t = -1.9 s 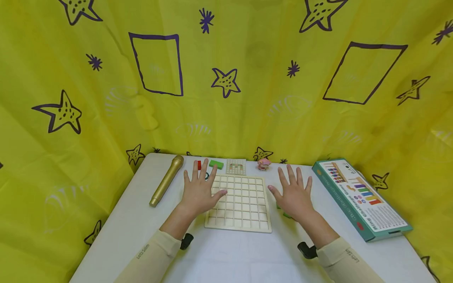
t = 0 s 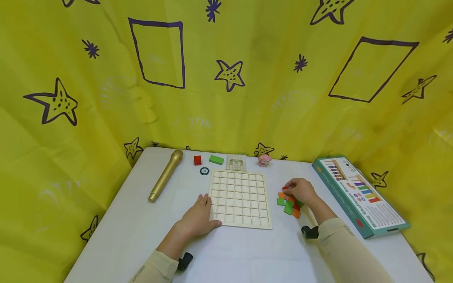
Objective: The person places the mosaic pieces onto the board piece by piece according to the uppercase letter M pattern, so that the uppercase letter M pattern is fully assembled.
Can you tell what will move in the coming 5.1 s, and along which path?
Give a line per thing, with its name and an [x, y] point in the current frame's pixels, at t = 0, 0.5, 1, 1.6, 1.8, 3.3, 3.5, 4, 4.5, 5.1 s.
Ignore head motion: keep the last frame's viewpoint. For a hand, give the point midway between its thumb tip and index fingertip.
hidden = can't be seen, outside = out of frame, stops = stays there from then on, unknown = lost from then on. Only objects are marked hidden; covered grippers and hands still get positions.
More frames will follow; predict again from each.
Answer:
red quarter-circle mosaic piece: [285, 189] [272, 175] [253, 174] [236, 177] [232, 178] [224, 188] stops
right hand: [288, 190] [275, 177] [258, 174] [241, 176] [236, 177] [225, 188] [225, 188] [227, 186] [242, 182] [273, 182]

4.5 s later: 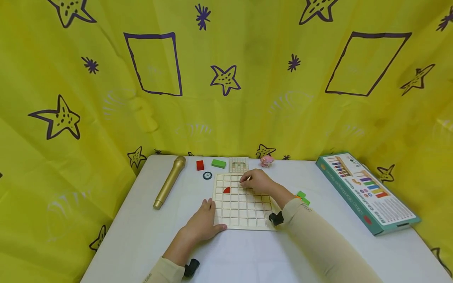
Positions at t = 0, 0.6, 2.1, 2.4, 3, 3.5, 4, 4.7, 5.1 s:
green square mosaic piece: [301, 194] [301, 194] [300, 194] [300, 193] [299, 193] [289, 186] [274, 181] [255, 181] [247, 181]
right hand: [244, 184] [275, 182] [304, 195] [304, 195] [302, 195] [292, 186] [277, 181] [259, 181] [251, 181]

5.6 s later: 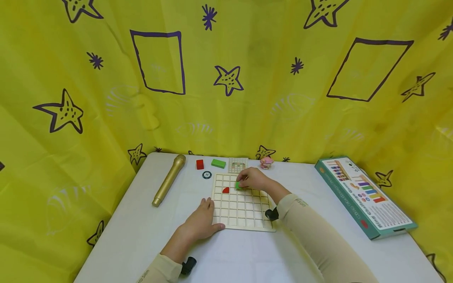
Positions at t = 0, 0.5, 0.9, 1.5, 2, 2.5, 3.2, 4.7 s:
right hand: [241, 184] [236, 188] [236, 191] [238, 190] [248, 186] [265, 185] [282, 192] [286, 199]

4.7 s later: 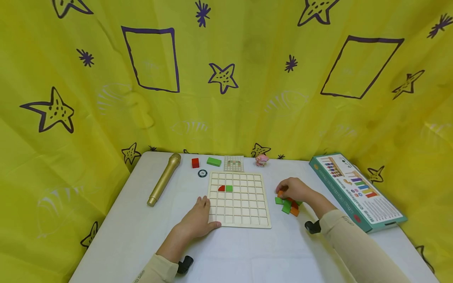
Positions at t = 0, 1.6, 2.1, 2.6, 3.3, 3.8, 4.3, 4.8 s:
orange square mosaic piece: [280, 193] [248, 182] [241, 185] [237, 186] stops
right hand: [281, 196] [252, 182] [245, 183] [241, 186] [239, 188] [242, 188] [251, 186] [262, 188]

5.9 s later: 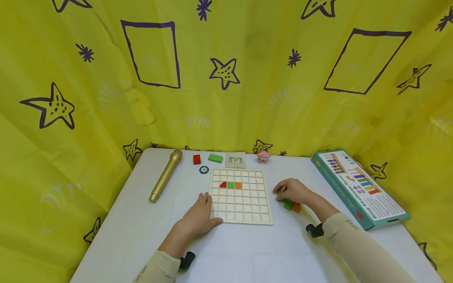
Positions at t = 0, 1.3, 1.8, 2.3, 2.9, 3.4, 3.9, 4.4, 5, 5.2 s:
green square mosaic piece: [280, 197] [279, 194] [269, 184] [262, 183] [254, 183] [249, 184] [246, 185] stops
right hand: [278, 196] [279, 196] [271, 185] [265, 182] [258, 181] [253, 182] [249, 184] stops

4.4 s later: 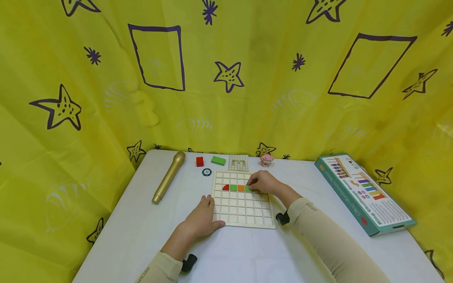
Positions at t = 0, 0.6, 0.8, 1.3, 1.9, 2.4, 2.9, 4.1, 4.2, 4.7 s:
right hand: [251, 188] [252, 189] [253, 188] [262, 187] [271, 187] [277, 190] [284, 193] [302, 206] stops

